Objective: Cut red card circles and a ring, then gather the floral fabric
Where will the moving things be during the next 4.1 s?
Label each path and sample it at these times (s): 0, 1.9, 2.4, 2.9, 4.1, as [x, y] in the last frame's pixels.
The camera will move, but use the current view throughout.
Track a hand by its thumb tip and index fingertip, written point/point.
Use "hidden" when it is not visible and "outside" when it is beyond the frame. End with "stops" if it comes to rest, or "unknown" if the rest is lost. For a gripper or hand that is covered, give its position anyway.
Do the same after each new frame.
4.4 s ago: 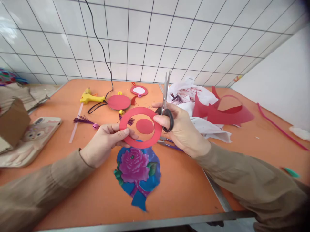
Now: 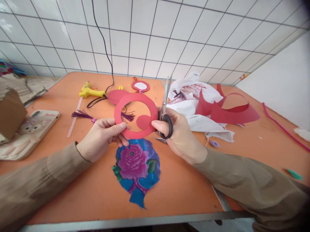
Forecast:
red card ring: [136, 116] [127, 111] [129, 109] stops
black-handled scissors: [164, 110] [150, 132] [153, 130] [153, 130] [150, 128]
left hand: [129, 125]/[128, 130] [131, 132]/[131, 133] [131, 133]/[132, 130] [130, 132]/[132, 129] [127, 127]/[127, 129]
right hand: [151, 122]/[152, 115] [152, 138]/[145, 129] [162, 128]/[156, 128] [163, 127]/[157, 128] [158, 132]/[154, 131]

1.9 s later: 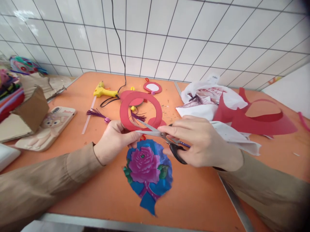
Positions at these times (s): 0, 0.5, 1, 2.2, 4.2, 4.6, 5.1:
red card ring: [141, 112] [145, 110] [143, 110] [144, 110] [150, 114] [147, 116] [145, 117]
black-handled scissors: [165, 136] [167, 134] [166, 133] [163, 131] hidden [156, 137] [155, 136]
left hand: [144, 134]/[144, 135] [145, 135]/[146, 133] [144, 134]/[146, 132] [141, 128]/[141, 130] [143, 130]/[140, 110] [143, 130]/[138, 111] [142, 129]/[140, 114]
right hand: [166, 142]/[160, 132] [177, 132]/[170, 131] [179, 132]/[171, 132] [173, 136]/[168, 135] unknown

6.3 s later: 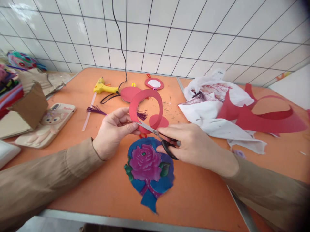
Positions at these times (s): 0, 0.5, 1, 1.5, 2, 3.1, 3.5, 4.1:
red card ring: [146, 111] [145, 111] [146, 111] [141, 114] [142, 115] [143, 115] [140, 117] [145, 114]

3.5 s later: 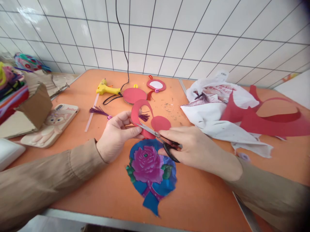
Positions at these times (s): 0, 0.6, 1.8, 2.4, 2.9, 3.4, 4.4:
red card ring: [143, 118] [147, 116] [142, 120] [143, 120] [143, 121] [142, 121] [152, 119]
left hand: [145, 128]/[143, 116] [143, 125]/[141, 113] [147, 129]/[149, 128] [148, 133]/[150, 129] [148, 133]/[150, 128] [147, 133]/[150, 128] [146, 131]/[146, 129]
right hand: [163, 146]/[167, 146] [165, 145]/[166, 145] [163, 146]/[167, 144] [168, 144]/[167, 144] [168, 144]/[163, 142] [166, 145]/[166, 145] [167, 144]/[161, 140]

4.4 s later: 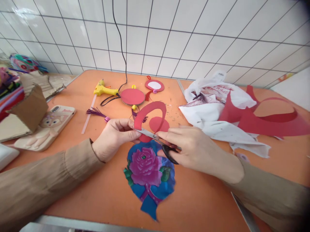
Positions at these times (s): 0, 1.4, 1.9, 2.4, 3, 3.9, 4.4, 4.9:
red card ring: [150, 121] [140, 122] [140, 121] [146, 125] [142, 127] stops
left hand: [143, 133]/[143, 130] [145, 136]/[147, 135] [146, 138]/[148, 136] [144, 134]/[141, 133] [146, 138]/[147, 135] stops

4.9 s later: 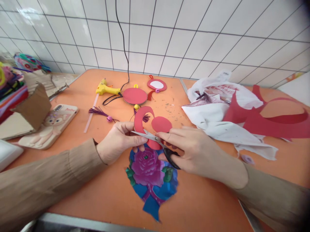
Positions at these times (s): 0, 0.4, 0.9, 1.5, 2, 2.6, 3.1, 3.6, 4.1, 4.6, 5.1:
red card ring: [146, 127] [148, 126] [151, 125] [160, 130] [160, 139] [152, 121] [154, 117] [154, 120] [156, 121] [155, 130] [150, 119]
black-handled scissors: [159, 140] [159, 139] [169, 133] [153, 124] [155, 125] [199, 87] [186, 95] [190, 97] [190, 97] [181, 108] [180, 105]
left hand: [151, 140]/[150, 136] [151, 139]/[150, 136] [147, 132]/[144, 133] [154, 143]/[149, 144] [152, 138]/[147, 147] [145, 128]/[149, 129] [146, 129]/[148, 129] [144, 125]/[144, 136] [143, 125]/[149, 133] [129, 106]/[146, 131] [136, 115]/[142, 120]
right hand: [166, 149]/[158, 139] [168, 147]/[157, 138] [174, 145]/[163, 128] [159, 137]/[147, 105] [160, 139]/[146, 110] [182, 106]/[189, 77] [172, 113]/[170, 96] [174, 119]/[173, 96] [174, 119]/[171, 94] [172, 126]/[163, 102] [168, 124]/[163, 97]

